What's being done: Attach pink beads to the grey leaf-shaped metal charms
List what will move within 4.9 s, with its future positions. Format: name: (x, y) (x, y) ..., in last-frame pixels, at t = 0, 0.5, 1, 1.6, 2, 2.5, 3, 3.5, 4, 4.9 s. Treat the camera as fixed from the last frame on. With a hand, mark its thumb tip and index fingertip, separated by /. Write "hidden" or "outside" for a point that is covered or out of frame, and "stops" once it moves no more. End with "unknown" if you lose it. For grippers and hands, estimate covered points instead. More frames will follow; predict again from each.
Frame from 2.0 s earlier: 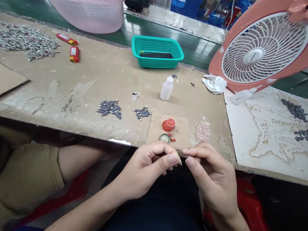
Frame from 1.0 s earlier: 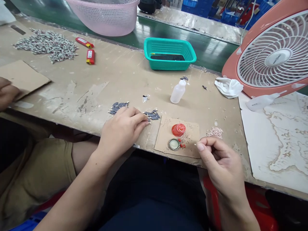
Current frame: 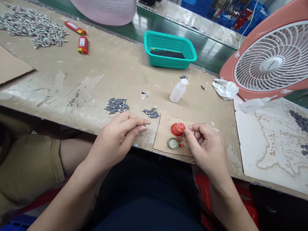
grey leaf-shaped metal charm: (146, 125) (146, 128) (150, 131) (180, 154) (186, 158) (185, 157) (184, 157) (181, 158) (186, 161) (100, 99)
tiny pink bead: (184, 131) (184, 131) (184, 131) (195, 154) (192, 158) (189, 157) (189, 158) (186, 158) (189, 165) hidden
left hand: (142, 126)/(149, 122) (142, 129)/(144, 127) (148, 133)/(148, 131) (180, 154)/(181, 151) (188, 160)/(190, 155) (188, 161)/(190, 156) (188, 161)/(191, 157) (184, 161)/(190, 161) (183, 162)/(195, 164) (100, 102)/(99, 97)
right hand: (187, 131)/(186, 134) (187, 131)/(186, 134) (187, 131)/(187, 134) (198, 153)/(195, 157) (195, 159)/(194, 162) (193, 158)/(192, 162) (192, 157)/(191, 162) (190, 160)/(187, 166) (214, 161)/(215, 157) (243, 160)/(245, 158)

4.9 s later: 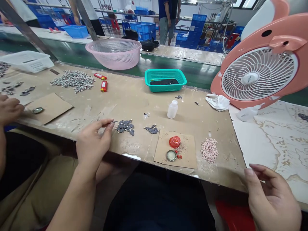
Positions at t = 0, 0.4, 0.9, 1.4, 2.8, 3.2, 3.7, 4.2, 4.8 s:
tiny pink bead: hidden hidden hidden hidden hidden (211, 177) (198, 176) (192, 167) (181, 144)
left hand: (114, 125)/(114, 121) (146, 134)/(148, 134) (147, 134)/(148, 135) (144, 132)/(145, 132) (151, 138)/(153, 132) (206, 183)/(212, 182) (194, 175)/(196, 181) (158, 147)/(162, 146) (140, 127)/(140, 127)
right hand: (245, 170)/(251, 169) (226, 167)/(230, 160) (223, 165)/(225, 161) (221, 164)/(223, 159) (223, 151)/(221, 153) (214, 178)/(213, 177) (201, 180)/(197, 175) (195, 168)/(194, 172) (185, 144)/(184, 147)

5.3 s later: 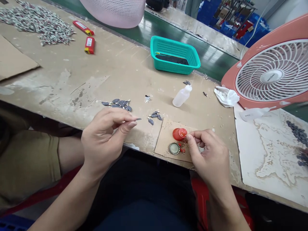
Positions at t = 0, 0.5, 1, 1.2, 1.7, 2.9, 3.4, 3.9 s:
grey leaf-shaped metal charm: (138, 119) (139, 123) (146, 129) (164, 144) (192, 165) (189, 168) (189, 168) (187, 172)
tiny pink bead: (186, 136) (185, 136) (189, 136) (199, 143) (195, 165) (190, 166) (187, 165) hidden
left hand: (136, 121)/(138, 120) (135, 125)/(139, 117) (142, 131)/(144, 125) (160, 144)/(163, 139) (189, 167)/(198, 162) (185, 170)/(192, 157) (187, 167)/(184, 156) (187, 172)/(190, 165)
right hand: (189, 136)/(188, 140) (189, 137)/(188, 140) (192, 137)/(191, 140) (202, 142)/(199, 146) (198, 167)/(198, 168) (193, 169)/(190, 174) (195, 168)/(191, 166) (189, 171)/(186, 177)

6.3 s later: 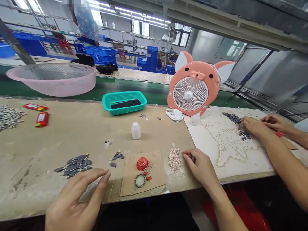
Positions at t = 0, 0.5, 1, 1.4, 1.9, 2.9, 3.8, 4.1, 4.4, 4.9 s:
grey leaf-shaped metal charm: hidden hidden hidden hidden hidden hidden hidden (111, 154) (117, 178) (143, 190)
tiny pink bead: hidden hidden hidden (154, 194) (146, 203) (156, 173) (147, 168) (147, 168) (147, 170) (153, 183)

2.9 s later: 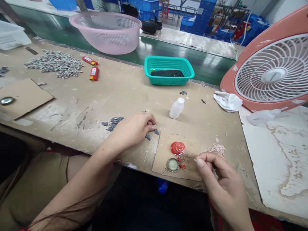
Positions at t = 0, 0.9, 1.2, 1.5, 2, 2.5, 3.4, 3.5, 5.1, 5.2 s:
grey leaf-shaped metal charm: hidden hidden (148, 120) (156, 149) (185, 177) (188, 183) (186, 182) (187, 182) hidden hidden
tiny pink bead: (195, 160) (184, 150) (184, 150) (186, 152) (197, 174) (190, 182) (188, 181) (189, 181) hidden hidden
tiny pink bead: hidden hidden hidden hidden hidden hidden hidden hidden (235, 174) (237, 181)
left hand: (152, 125)/(155, 126) (149, 124)/(150, 126) (148, 122)/(152, 121) (154, 147)/(153, 146) (182, 178)/(178, 174) (190, 187)/(189, 182) (189, 185)/(188, 186) (190, 186)/(190, 187) (178, 159)/(184, 158) (199, 178)/(205, 180)
right hand: (199, 160)/(197, 166) (188, 151)/(187, 155) (187, 151)/(187, 155) (190, 152)/(189, 158) (199, 172)/(196, 175) (193, 183)/(193, 185) (191, 183)/(189, 186) (191, 184)/(189, 186) (239, 172)/(232, 173) (241, 179)/(233, 181)

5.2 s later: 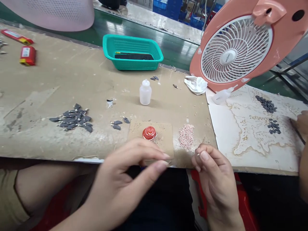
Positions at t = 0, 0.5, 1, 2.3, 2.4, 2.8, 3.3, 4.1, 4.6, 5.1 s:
grey leaf-shaped metal charm: (127, 120) (127, 120) hidden (120, 134) (119, 132) (124, 136) (139, 152) (155, 167) stops
tiny pink bead: (198, 154) (169, 166) (168, 147) (153, 136) (152, 136) (152, 135) (158, 147) (155, 165) stops
left hand: (161, 158)/(165, 159) (170, 164)/(167, 174) (125, 121)/(124, 122) (115, 133)/(117, 133) (114, 134)/(118, 132) (118, 139)/(120, 136) (135, 153)/(133, 155) (153, 167)/(150, 170) stops
right hand: (200, 152)/(196, 155) (172, 170)/(168, 167) (171, 150)/(168, 148) (156, 139)/(154, 137) (157, 139)/(154, 136) (156, 139)/(153, 137) (160, 145)/(156, 146) (158, 166)/(155, 164) (158, 166)/(154, 165) (160, 168)/(156, 166)

